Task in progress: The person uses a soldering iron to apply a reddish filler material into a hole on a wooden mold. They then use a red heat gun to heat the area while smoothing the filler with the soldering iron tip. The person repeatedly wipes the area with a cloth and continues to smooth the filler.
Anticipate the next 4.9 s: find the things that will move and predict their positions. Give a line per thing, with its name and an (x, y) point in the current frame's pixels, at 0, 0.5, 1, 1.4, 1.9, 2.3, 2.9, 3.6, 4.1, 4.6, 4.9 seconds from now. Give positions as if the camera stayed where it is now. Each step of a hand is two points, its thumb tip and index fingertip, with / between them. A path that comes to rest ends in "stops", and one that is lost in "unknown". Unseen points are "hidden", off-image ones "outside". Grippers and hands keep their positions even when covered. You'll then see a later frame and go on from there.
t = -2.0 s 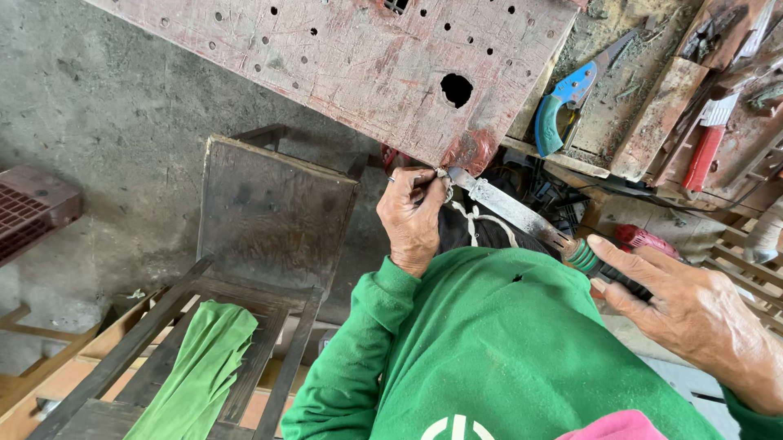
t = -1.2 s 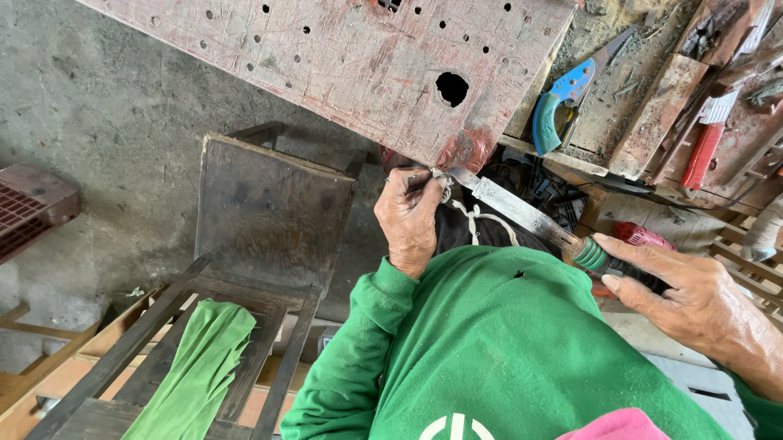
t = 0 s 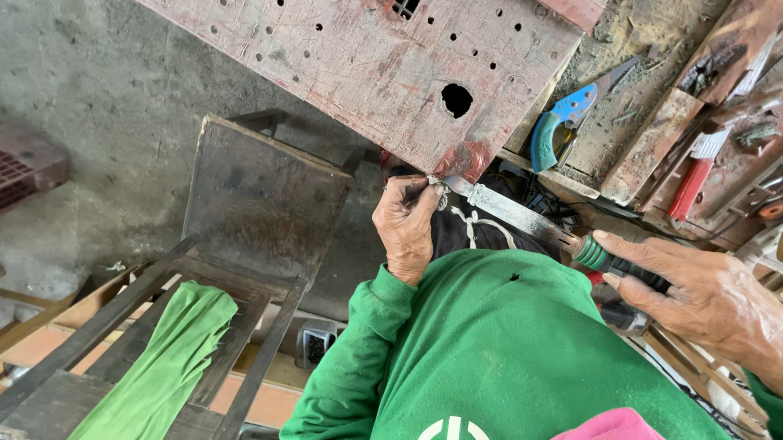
soldering iron with green and black handle: (557, 236) (565, 221) (567, 205) (567, 200) (570, 204) (570, 206) (573, 217) (570, 201) (567, 205) (561, 211) (557, 222)
right hand: (613, 288)/(607, 236) (639, 265)/(615, 216) (648, 239)/(623, 199) (638, 229)/(614, 185) (632, 236)/(612, 188) (637, 248)/(626, 192) (638, 260)/(616, 214) (633, 238)/(618, 184) (621, 245)/(604, 190) (622, 256)/(598, 200) (601, 272)/(593, 216)

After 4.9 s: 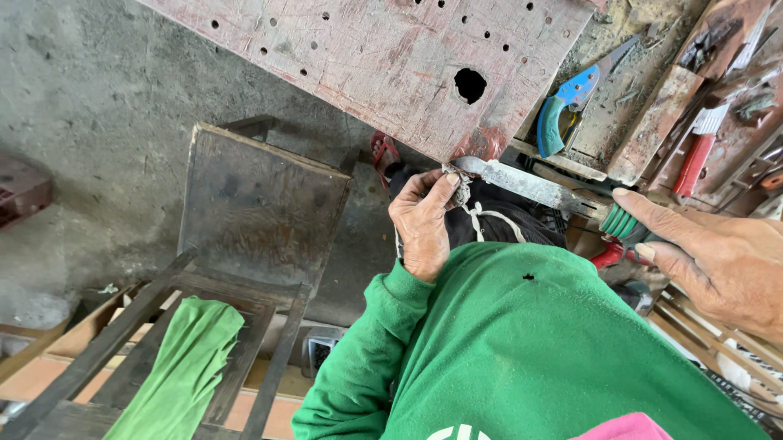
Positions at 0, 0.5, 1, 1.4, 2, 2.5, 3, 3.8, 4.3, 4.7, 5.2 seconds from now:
soldering iron with green and black handle: (585, 207) (579, 215) (577, 218) (586, 211) (570, 213) (574, 196) (582, 166) (581, 137) (575, 123) (577, 116) (582, 119)
right hand: (635, 253)/(622, 198) (634, 264)/(619, 209) (629, 269)/(619, 211) (644, 258)/(626, 202) (639, 256)/(610, 201) (647, 231)/(610, 181) (662, 187)/(614, 145) (666, 151)/(613, 112) (655, 133)/(598, 96) (653, 121)/(596, 90) (664, 121)/(603, 88)

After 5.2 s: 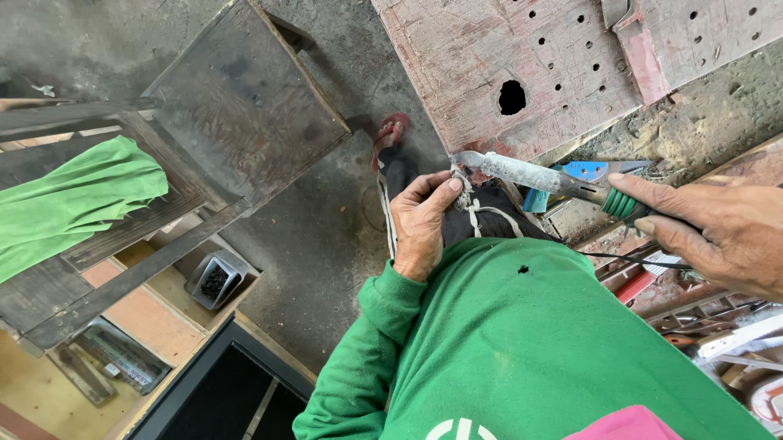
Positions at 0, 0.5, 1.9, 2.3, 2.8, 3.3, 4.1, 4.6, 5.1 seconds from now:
soldering iron with green and black handle: (586, 192) (585, 205) (593, 185) (579, 198) (558, 245) (527, 288) (530, 294) (630, 296) (656, 328)
small crumpled whitish rag: (461, 188) (463, 192) (462, 187) (442, 178) (429, 141) (482, 102) (484, 90) (465, 82) (465, 82)
left hand: (454, 186)/(455, 174) (451, 187)/(453, 177) (450, 181)/(452, 173) (434, 175)/(434, 164) (436, 133)/(437, 120) (506, 92)/(511, 77) (524, 107)/(535, 72) (684, 212)/(699, 198) (642, 116)/(648, 109)
right hand: (648, 232)/(618, 176) (645, 245)/(626, 198) (655, 236)/(639, 178) (627, 245)/(610, 190) (581, 293)/(579, 239) (536, 346)/(555, 299) (531, 353)/(545, 318) (611, 334)/(602, 310) (643, 360)/(625, 338)

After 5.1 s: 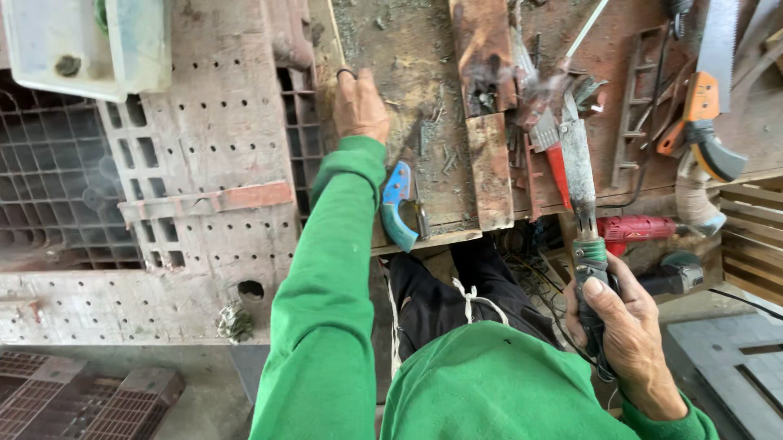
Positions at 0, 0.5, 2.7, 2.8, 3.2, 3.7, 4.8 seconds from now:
soldering iron with green and black handle: (586, 218) (574, 214) (387, 349) (387, 348) (360, 365) (401, 345) (365, 370)
left hand: (368, 89)/(366, 76) (426, 162)/(430, 175) unknown
right hand: (592, 283)/(582, 252) (580, 283)/(568, 253) (435, 404)/(420, 352) (433, 403)/(422, 349) (406, 421)/(388, 361) (445, 407)/(432, 345) (403, 412)/(377, 356)

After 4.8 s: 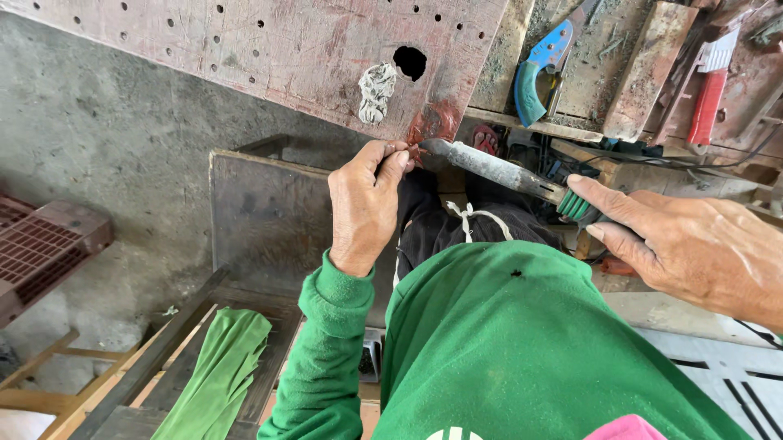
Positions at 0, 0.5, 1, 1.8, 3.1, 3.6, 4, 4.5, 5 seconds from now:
soldering iron with green and black handle: (547, 191) (544, 180) (550, 180) (593, 181) (577, 214) (522, 259) (479, 264) (473, 255) (472, 248)
small reddish plastic filler piece: (414, 152) (415, 150) (424, 139) (440, 136) (441, 133) (468, 139) hidden hidden hidden
left hand: (405, 151)/(404, 144) (403, 148)/(404, 151) (415, 134)/(410, 133) (433, 132)/(427, 132) (430, 154)/(436, 133) (453, 152)/(462, 135) (458, 131)/(454, 124) (457, 121)/(451, 115) (461, 127)/(453, 119)
right hand: (595, 235)/(573, 176) (598, 221)/(577, 166) (601, 217)/(581, 162) (636, 228)/(627, 180) (584, 294)/(576, 238) (524, 310)/(534, 273) (475, 318)/(496, 283) (472, 308)/(491, 274) (470, 302)/(488, 266)

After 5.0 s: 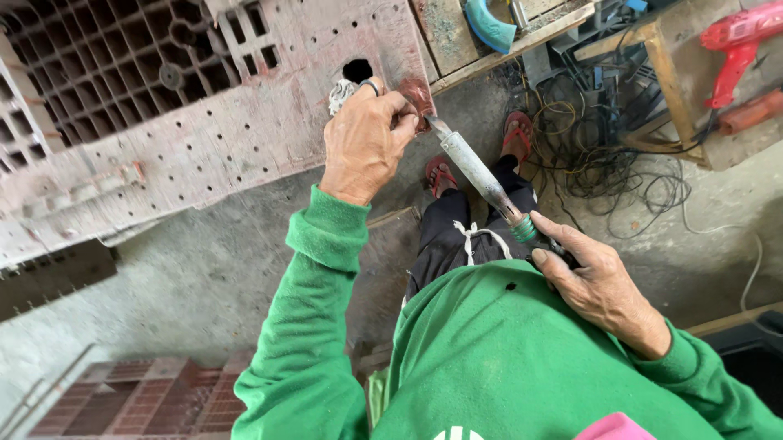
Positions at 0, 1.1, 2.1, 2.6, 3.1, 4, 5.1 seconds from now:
soldering iron with green and black handle: (507, 208) (516, 194) (524, 187) (522, 198) (523, 196) (532, 198) (542, 194)
left hand: (416, 120)/(407, 117) (410, 131)/(402, 130) (409, 128)/(400, 129) stops
right hand: (537, 258)/(534, 214) (555, 240)/(542, 191) (572, 223)/(553, 183) (564, 237)/(551, 198) (566, 238)/(553, 197) (573, 238)/(559, 199) (591, 232)/(570, 186)

